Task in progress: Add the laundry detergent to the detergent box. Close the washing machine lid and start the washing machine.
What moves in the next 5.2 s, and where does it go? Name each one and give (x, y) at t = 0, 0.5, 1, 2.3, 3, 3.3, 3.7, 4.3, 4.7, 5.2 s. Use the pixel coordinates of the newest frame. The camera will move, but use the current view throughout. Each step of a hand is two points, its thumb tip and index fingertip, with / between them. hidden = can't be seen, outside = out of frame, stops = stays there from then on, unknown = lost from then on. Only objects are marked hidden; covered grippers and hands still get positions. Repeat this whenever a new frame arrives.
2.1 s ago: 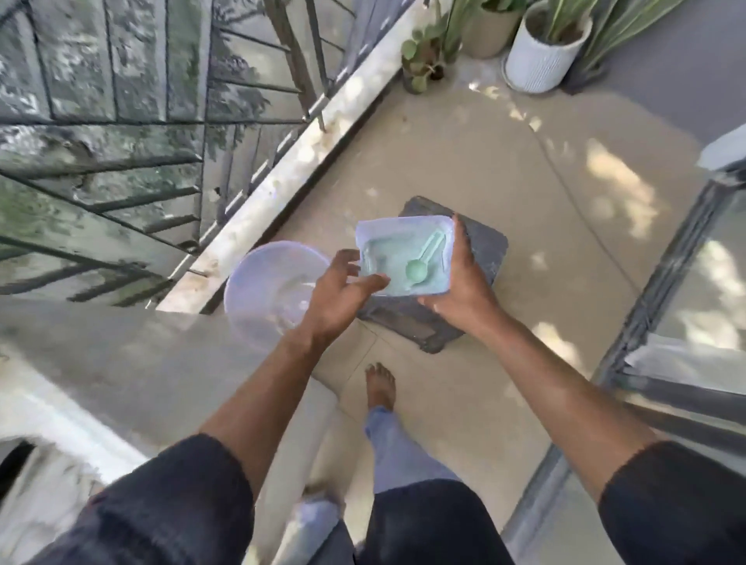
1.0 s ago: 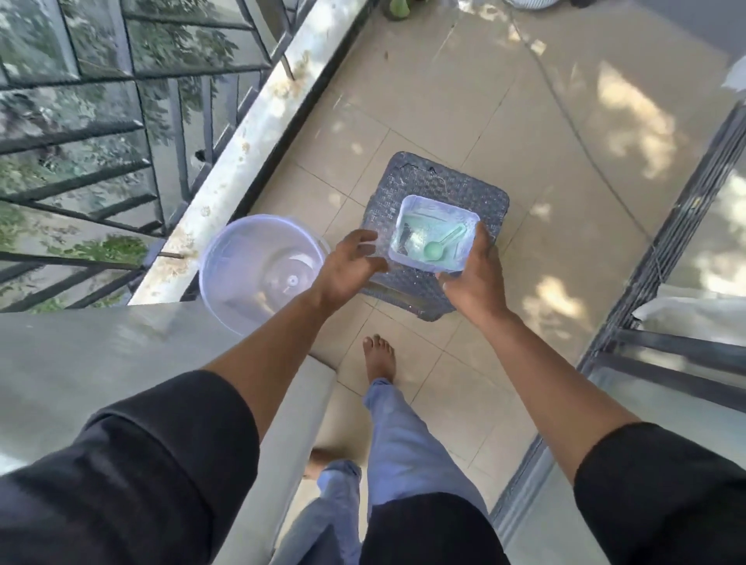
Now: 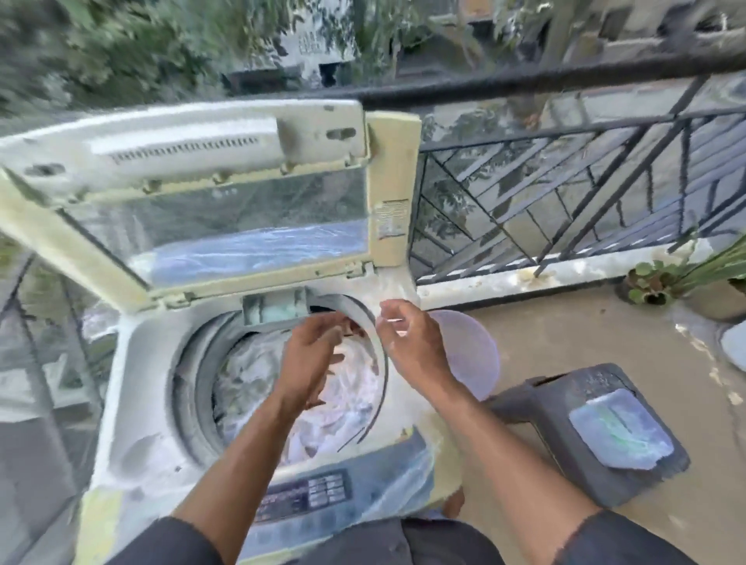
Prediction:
grey washing machine detergent drawer: (276, 308) (276, 308) (275, 307) (266, 297) (259, 302) (259, 302) (259, 302) hidden hidden hidden
blue and cream washing machine lid with window: (221, 210) (221, 210) (221, 210) (221, 210) (221, 210) (242, 206) (238, 235) (242, 320) (263, 355) (265, 358)
left hand: (334, 332)/(341, 321) (247, 348)/(250, 344) (248, 327)/(253, 330) (251, 318)/(255, 315) (91, 126)/(103, 107) (140, 123)/(142, 108) (158, 185)/(144, 185) (209, 421)/(211, 388) (234, 486)/(248, 457) (274, 514)/(260, 455)
right hand: (378, 320)/(378, 308) (306, 338)/(304, 341) (296, 325)/(302, 323) (278, 298)/(282, 307) (142, 113)/(142, 96) (177, 116)/(200, 104) (183, 183)/(210, 171) (241, 421)/(262, 390) (277, 472)/(291, 459) (321, 478)/(294, 442)

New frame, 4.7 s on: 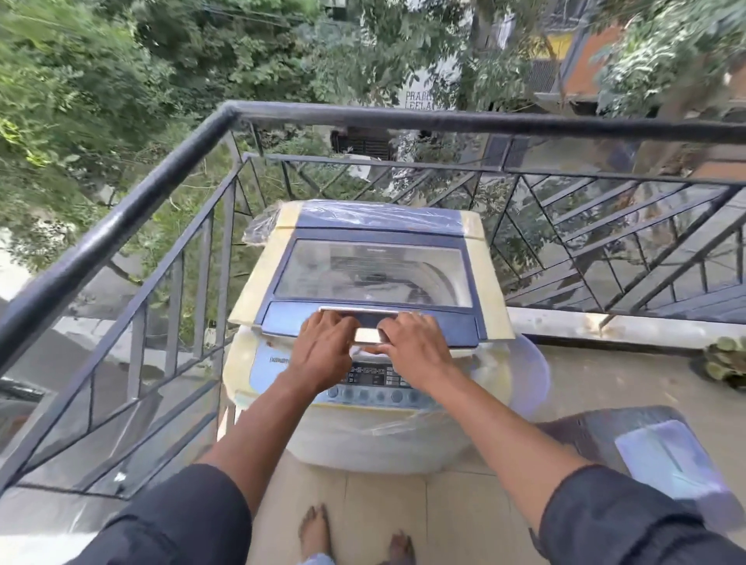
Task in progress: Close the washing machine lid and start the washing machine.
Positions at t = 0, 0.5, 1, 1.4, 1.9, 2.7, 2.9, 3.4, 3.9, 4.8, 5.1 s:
left hand: (343, 344)/(354, 332) (369, 366)/(356, 341) (371, 416)/(355, 337) (370, 419)/(355, 335) (372, 417)/(354, 334) (372, 417)/(355, 334) (372, 417)/(355, 335) (377, 393)/(365, 344) (370, 330)/(391, 358) stops
right hand: (373, 345)/(385, 339) (399, 366)/(384, 337) (427, 393)/(442, 364) (440, 405)/(456, 376) (437, 413)/(454, 382) (435, 411)/(454, 380) (436, 412)/(453, 380) (417, 416)/(429, 391) (375, 428)/(383, 397) (340, 424)/(353, 383) (335, 429)/(354, 383)

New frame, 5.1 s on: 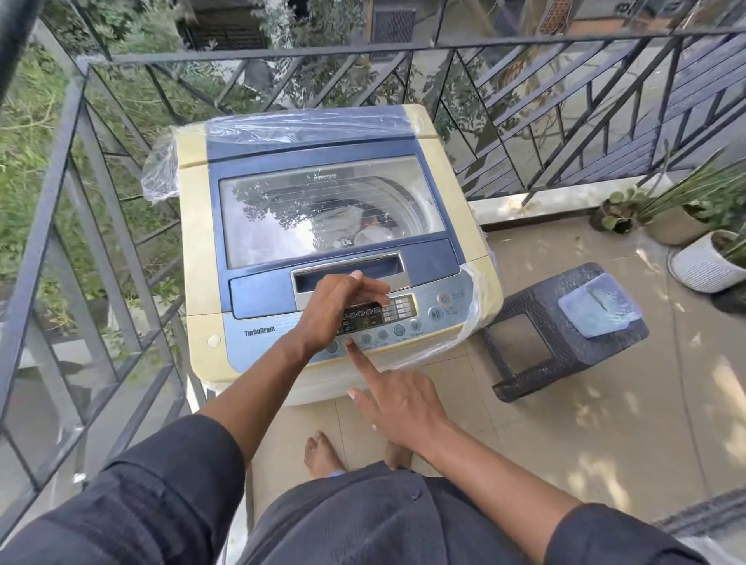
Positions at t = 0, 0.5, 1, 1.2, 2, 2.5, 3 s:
right hand: (351, 384)/(356, 332) (355, 378)/(354, 331) (406, 371)/(395, 320) (428, 367)/(421, 314) (451, 361)/(448, 306) (449, 361)/(445, 306) (429, 325)/(424, 314)

